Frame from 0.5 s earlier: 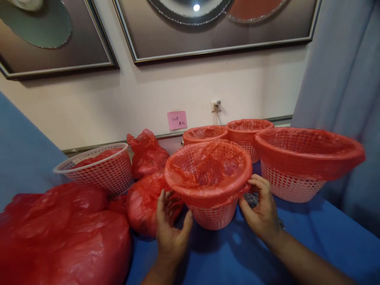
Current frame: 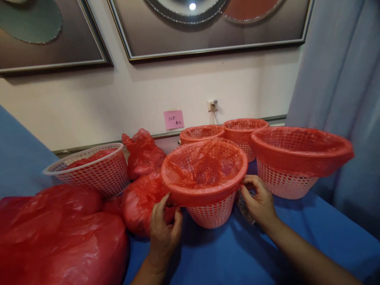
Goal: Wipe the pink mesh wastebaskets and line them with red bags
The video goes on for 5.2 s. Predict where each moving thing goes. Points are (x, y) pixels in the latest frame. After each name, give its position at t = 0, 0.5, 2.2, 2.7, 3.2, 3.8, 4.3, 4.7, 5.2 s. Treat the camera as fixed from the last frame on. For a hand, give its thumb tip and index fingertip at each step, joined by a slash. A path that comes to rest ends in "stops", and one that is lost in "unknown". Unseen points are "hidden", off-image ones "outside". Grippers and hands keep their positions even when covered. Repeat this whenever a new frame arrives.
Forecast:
pink mesh wastebasket with red liner: (207, 183) (206, 183) (200, 189) (303, 205) outside outside (305, 213) stops
pink mesh wastebasket with red liner: (296, 161) (296, 161) (274, 157) (267, 161) stops
left hand: (178, 209)/(169, 193) (169, 191)/(164, 178) (171, 211)/(175, 206) unknown
right hand: (242, 186)/(240, 184) (253, 172)/(253, 157) (287, 158)/(286, 161) (350, 180)/(347, 161) outside outside (286, 274)/(278, 275) (205, 203)/(207, 204) (207, 210)/(208, 210)

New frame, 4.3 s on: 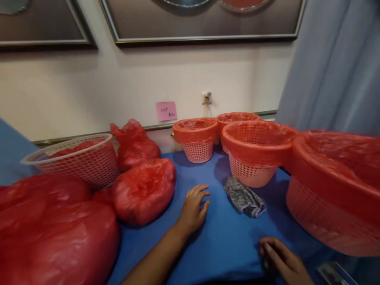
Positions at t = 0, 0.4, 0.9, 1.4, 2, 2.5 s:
pale pink unlined mesh wastebasket: (80, 162) (80, 162) (71, 162) (60, 148) (46, 130) (137, 140)
filled red trash bag: (76, 149) (76, 149) (69, 152) (59, 139) (46, 123) (138, 133)
left hand: (207, 203)/(211, 198) (190, 204)/(195, 199) (130, 140)/(128, 131) unknown
right hand: (266, 251)/(259, 253) (195, 193)/(197, 194) (198, 199)/(199, 200) (198, 197)/(199, 199) (198, 198)/(199, 199) (214, 182)/(214, 175)

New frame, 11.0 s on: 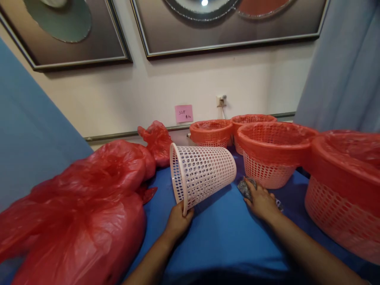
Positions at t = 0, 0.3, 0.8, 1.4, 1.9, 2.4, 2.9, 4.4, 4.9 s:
pale pink unlined mesh wastebasket: (202, 173) (203, 176) (195, 173) (204, 173) (204, 168) (200, 172) (204, 166) hidden (204, 165)
gray cleaning cloth: (248, 188) (242, 188) (218, 171) (212, 178) (200, 192) (219, 173) (204, 188) (205, 180) (205, 185)
left hand: (198, 210)/(196, 202) (196, 180)/(189, 165) (194, 201)/(197, 193) (200, 206)/(204, 197) (200, 207)/(203, 195) (202, 204)/(205, 196) (200, 194)/(201, 180) unknown
right hand: (247, 198)/(247, 181) (251, 199)/(244, 180) (217, 182)/(222, 164) (217, 193)/(210, 182) (207, 210)/(196, 203) (219, 189)/(218, 172) (211, 206)/(202, 194) (215, 195)/(207, 182) (211, 201)/(203, 186)

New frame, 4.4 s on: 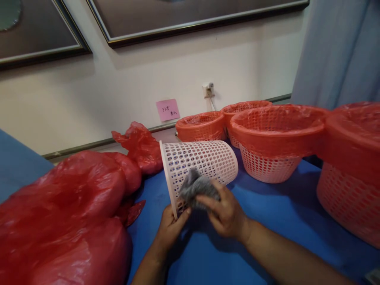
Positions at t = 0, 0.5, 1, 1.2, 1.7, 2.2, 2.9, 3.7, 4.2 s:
pale pink unlined mesh wastebasket: hidden (196, 169) (195, 172) (196, 171) (188, 173) (188, 175) (188, 174) (185, 173) (183, 172)
gray cleaning cloth: (198, 190) (198, 198) (210, 181) (193, 205) (216, 176) (231, 168) (217, 175) (227, 173) (217, 175)
right hand: (213, 207)/(201, 193) (208, 217)/(194, 202) (216, 201)/(208, 182) (208, 228)/(189, 216) (218, 194)/(215, 175) (227, 178)/(227, 163) (220, 191)/(214, 176) (223, 184)/(221, 167) (219, 190)/(215, 173)

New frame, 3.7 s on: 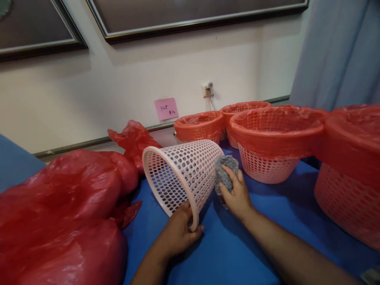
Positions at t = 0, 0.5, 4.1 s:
pale pink unlined mesh wastebasket: (184, 173) (182, 173) (193, 172)
gray cleaning cloth: (226, 173) (216, 175) (216, 174)
right hand: (222, 185)/(221, 168) (218, 191)/(214, 174) (220, 188)/(218, 170)

